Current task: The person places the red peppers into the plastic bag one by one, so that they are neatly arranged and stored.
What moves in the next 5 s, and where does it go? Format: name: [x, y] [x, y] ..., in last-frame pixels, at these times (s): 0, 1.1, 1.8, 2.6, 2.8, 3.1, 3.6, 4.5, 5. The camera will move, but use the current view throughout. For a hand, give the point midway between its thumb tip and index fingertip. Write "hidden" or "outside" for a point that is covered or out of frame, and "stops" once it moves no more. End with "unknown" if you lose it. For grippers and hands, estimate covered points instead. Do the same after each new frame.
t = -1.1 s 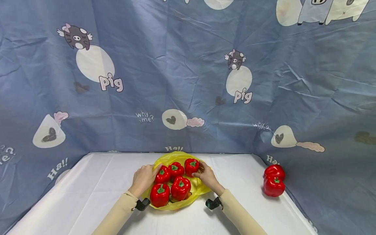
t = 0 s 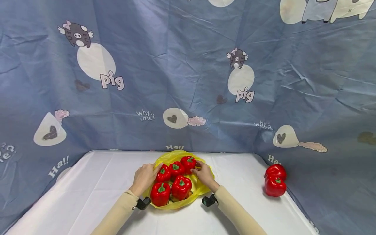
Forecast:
red bell pepper: [275, 187] [275, 187] [275, 187] [275, 187] [275, 187] [275, 187] [272, 186] [274, 184] [268, 180]
left hand: [155, 170] [155, 171] [155, 171] [156, 171] [156, 170] [156, 171] [156, 171] [154, 159] [154, 157]
right hand: [189, 165] [184, 165] [193, 168] [210, 179] [218, 179] [233, 179] [265, 178] [269, 185] [265, 182]

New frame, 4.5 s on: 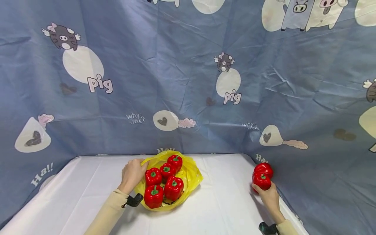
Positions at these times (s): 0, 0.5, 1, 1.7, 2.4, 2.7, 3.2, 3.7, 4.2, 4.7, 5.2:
red bell pepper: [261, 181] [256, 178] [224, 167] [192, 164] [186, 170] [186, 170] [185, 167] [185, 166] [185, 169] [185, 174] [185, 169]
right hand: [257, 183] [253, 179] [221, 168] [189, 164] [183, 171] [182, 171] [184, 168] [185, 167] [188, 169] [188, 171] [183, 168]

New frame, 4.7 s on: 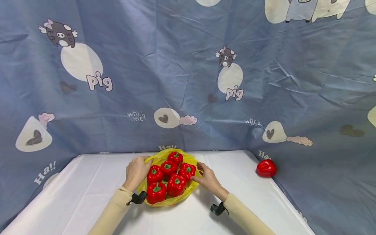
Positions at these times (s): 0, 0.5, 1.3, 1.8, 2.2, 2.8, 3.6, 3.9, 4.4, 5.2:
red bell pepper: [187, 172] [186, 167] [186, 164] stops
red bell pepper: [266, 168] [266, 168] [266, 168] [266, 168] [266, 168] [266, 168] [266, 168] [266, 169] [263, 167] [256, 168]
right hand: [190, 169] [184, 166] [187, 162] [187, 163] [194, 164] [220, 167] [261, 174] [264, 171] [263, 170] [256, 169]

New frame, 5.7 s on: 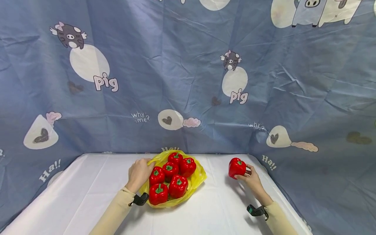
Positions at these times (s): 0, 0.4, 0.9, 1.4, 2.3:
red bell pepper: [237, 168] [213, 168] [196, 174] [195, 175] [193, 176]
right hand: [237, 170] [212, 170] [194, 176] stops

